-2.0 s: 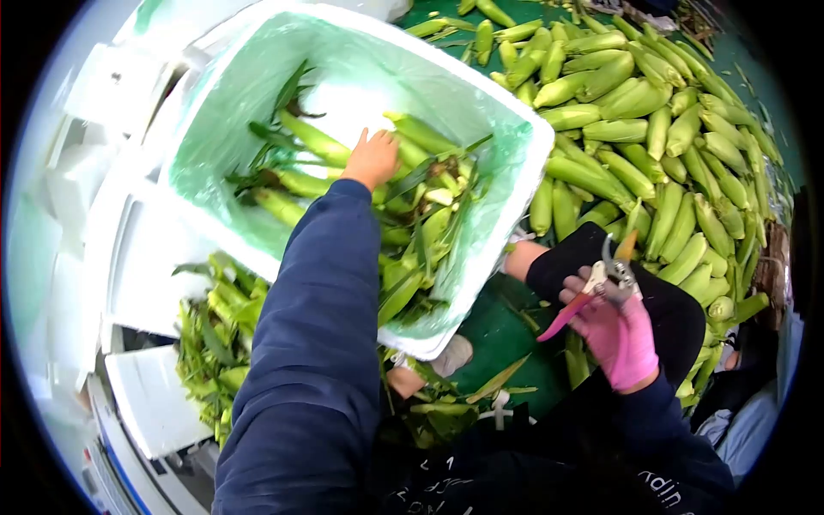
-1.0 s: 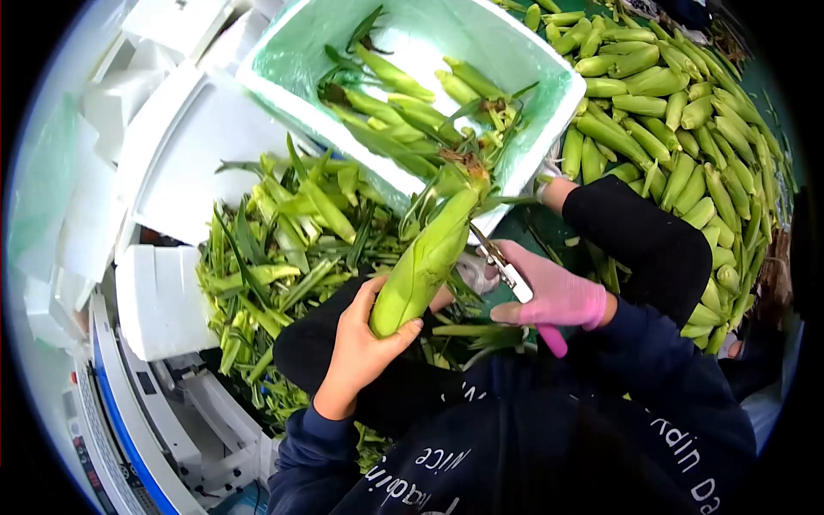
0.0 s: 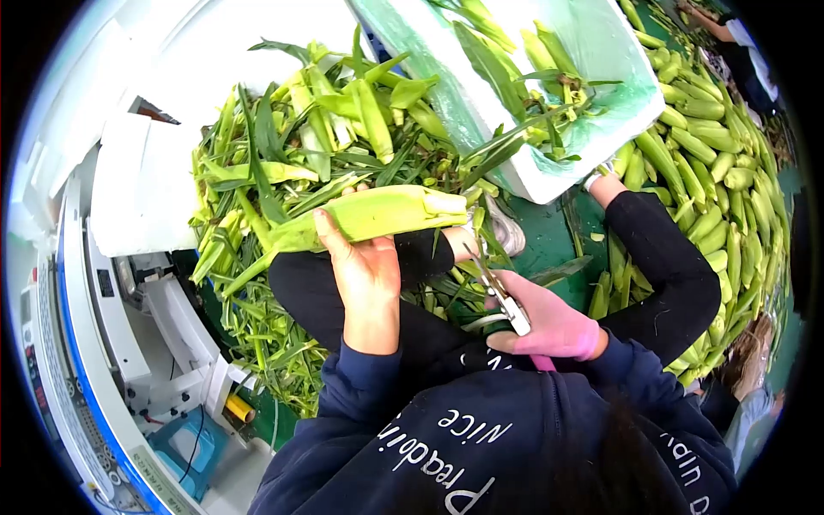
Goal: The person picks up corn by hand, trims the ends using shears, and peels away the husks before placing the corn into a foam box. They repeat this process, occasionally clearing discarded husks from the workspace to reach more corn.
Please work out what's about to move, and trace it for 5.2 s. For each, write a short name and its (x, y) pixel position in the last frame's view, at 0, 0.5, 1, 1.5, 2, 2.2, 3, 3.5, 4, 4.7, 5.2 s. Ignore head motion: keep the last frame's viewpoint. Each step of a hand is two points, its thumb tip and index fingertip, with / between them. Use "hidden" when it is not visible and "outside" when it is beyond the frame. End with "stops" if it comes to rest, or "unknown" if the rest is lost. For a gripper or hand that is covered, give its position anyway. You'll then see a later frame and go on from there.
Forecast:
pink-handled pruning shears: (503, 299) (491, 276) (481, 210) (507, 284) (607, 271) (609, 266) (626, 275) (685, 265) (770, 298) (576, 300) (588, 284)
ear of corn in green husk: (371, 215) (400, 230) (380, 310) (409, 299) (555, 288) (562, 284) (612, 250) (657, 274) hidden hidden hidden
left hand: (311, 214)/(333, 195) (330, 236)/(375, 203) (329, 281)/(418, 282) (431, 336)/(419, 268) (534, 312)/(537, 258) (542, 308)/(540, 257) (591, 270)/(573, 275) (625, 236)/(619, 257) (474, 238)/(489, 218) (527, 49)/(516, 48) (519, 121)/(510, 104)
right hand: (493, 343)/(484, 284) (479, 304)/(475, 268) (489, 257)/(424, 232) (514, 307)/(496, 281) (591, 303)/(577, 284) (597, 294)/(580, 274) (610, 278)/(622, 247) (672, 284)/(660, 260) (766, 296)/(762, 278) (580, 316)/(552, 308) (591, 302)/(582, 306)

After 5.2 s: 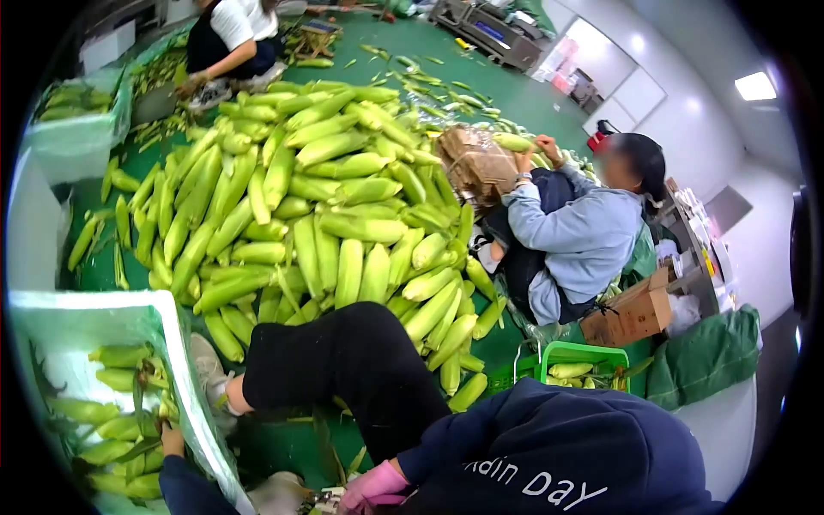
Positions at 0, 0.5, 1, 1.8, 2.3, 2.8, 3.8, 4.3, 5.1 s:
pink-handled pruning shears: (324, 500) (335, 491) outside outside outside hidden outside outside outside
right hand: (342, 499)/(345, 509) (331, 492)/(338, 509) outside outside outside unknown

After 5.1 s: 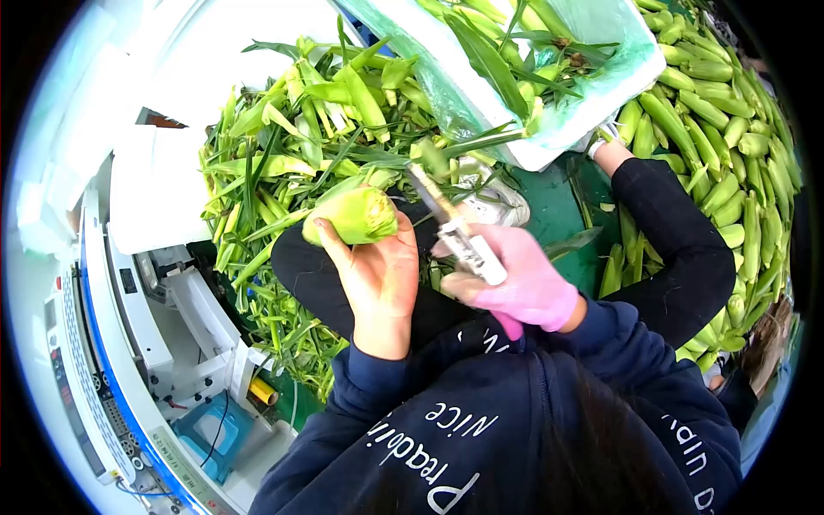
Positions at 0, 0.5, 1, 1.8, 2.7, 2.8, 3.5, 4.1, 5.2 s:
pink-handled pruning shears: (469, 247) (550, 243) (592, 231) (619, 220) (758, 241) (778, 260) (660, 240) (605, 214) (541, 221)
ear of corn in green husk: (350, 216) (492, 230) (540, 242) (584, 214) (720, 194) (753, 200) hidden hidden hidden
ear of corn in green husk: hidden hidden hidden hidden (605, 69) (605, 69) (539, 77) (491, 167) (438, 254)
left hand: (309, 225)/(346, 193) (479, 195)/(516, 205) (533, 199)/(550, 225) (572, 225)/(567, 178) (568, 100)/(561, 85) (540, 57)/(535, 43) (547, 89)/(520, 72) (475, 163)/(521, 177) (386, 243)/(471, 248)
right hand: (451, 287)/(448, 252) (536, 257)/(544, 224) (572, 255)/(565, 224) (601, 232)/(606, 205) (758, 229)/(748, 214) (774, 246)/(767, 233) (649, 237)/(642, 221) (595, 256)/(595, 181) (539, 268)/(523, 245)

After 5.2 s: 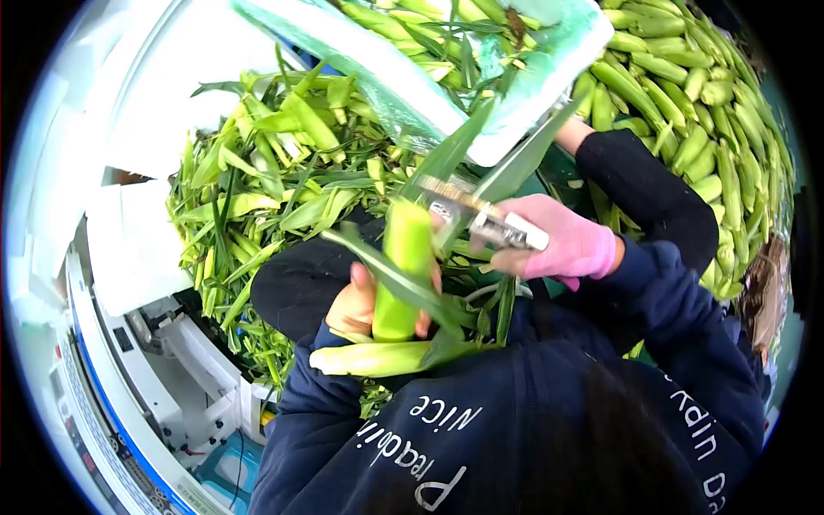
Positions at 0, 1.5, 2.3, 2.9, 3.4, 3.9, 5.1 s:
pink-handled pruning shears: (496, 224) (413, 323) (475, 225) (564, 212) (727, 223) (658, 191) (587, 199)
ear of corn in green husk: (403, 270) (340, 323) (409, 271) (467, 261) (650, 208) hidden hidden
ear of corn in green husk: hidden hidden hidden hidden outside outside (462, 162)
left hand: (346, 273)/(434, 259) (284, 293)/(347, 261) (427, 299)/(395, 241) (451, 286)/(478, 223) (459, 218)/(463, 205) outside (477, 198)/(462, 179)
right hand: (500, 272)/(482, 251) (424, 359)/(382, 316) (446, 274)/(446, 254) (539, 249)/(513, 225) (713, 218)/(709, 200) (630, 201)/(630, 188) (572, 240)/(562, 178)

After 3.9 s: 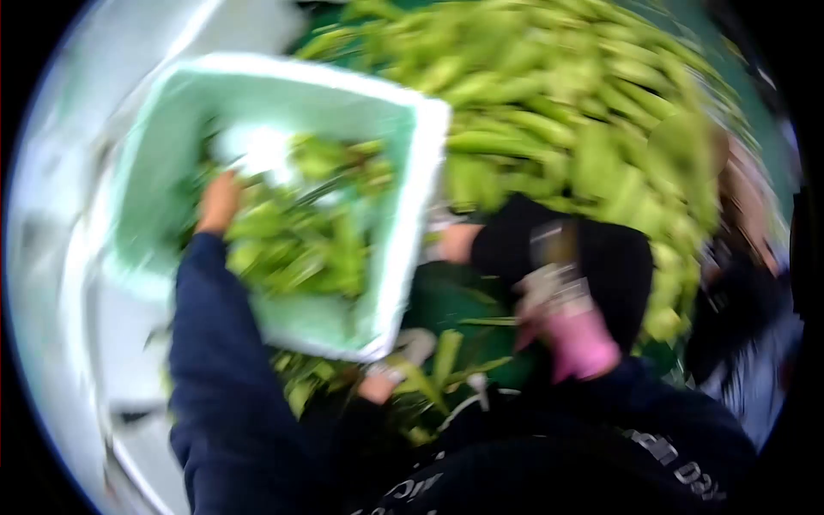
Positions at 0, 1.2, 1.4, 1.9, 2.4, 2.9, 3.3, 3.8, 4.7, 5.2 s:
pink-handled pruning shears: (551, 286) (452, 384) (414, 417) (421, 426) (411, 484) (378, 467) (362, 455) (381, 456) (517, 375) (606, 240)
ear of corn in green husk: (245, 191) (343, 392) (357, 418) (369, 438) (283, 461) (268, 468) (294, 478) (303, 449) (474, 366) hidden
left hand: (237, 184)/(236, 171) (362, 426)/(352, 401) (383, 457)/(356, 424) (392, 475)/(374, 431) (266, 481)/(277, 438) (261, 483)/(248, 458) (290, 494)/(278, 456) (282, 471)/(288, 441) (454, 379)/(455, 370) (286, 172)/(289, 169)
right hand: (520, 321)/(519, 302) (452, 422)/(424, 374) (425, 449)/(389, 408) (429, 465)/(424, 439) outside/(401, 466) (391, 499)/(368, 469) (364, 483)/(349, 455) (384, 487)/(369, 461) (492, 392)/(476, 361) (637, 233)/(610, 221)

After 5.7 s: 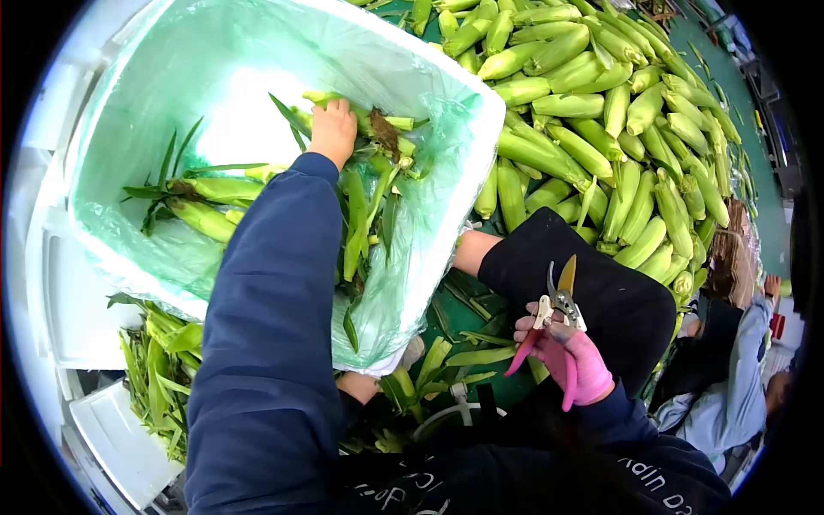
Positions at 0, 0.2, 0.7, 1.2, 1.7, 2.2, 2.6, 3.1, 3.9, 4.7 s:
pink-handled pruning shears: (558, 312) (547, 324) (543, 381) (460, 467) (423, 463) (388, 467) (375, 462) outside (626, 347) (559, 395)
ear of corn in green husk: hidden (311, 146) (207, 288) (379, 496) (360, 495) (247, 452) (284, 459) outside (606, 316) hidden
ear of corn with brown silk: (350, 112) (350, 112) (350, 112) (350, 112) (350, 112) (350, 112) (350, 112) (350, 112) (350, 112) (353, 145)
left hand: (345, 129)/(344, 123) (340, 154)/(347, 142) (172, 265)/(216, 245) outside/(407, 471) (334, 477)/(385, 476) (212, 470)/(213, 437) (251, 480)/(250, 445) outside/(313, 497) (499, 293)/(477, 245) (352, 164)/(356, 125)
right hand: (556, 321)/(534, 306) (533, 343)/(525, 317) (523, 418)/(512, 367) (468, 504)/(433, 463) (431, 492)/(429, 474) (388, 492)/(371, 438) (370, 484)/(367, 464) outside/(255, 485) (630, 339)/(606, 314) (562, 433)/(525, 410)

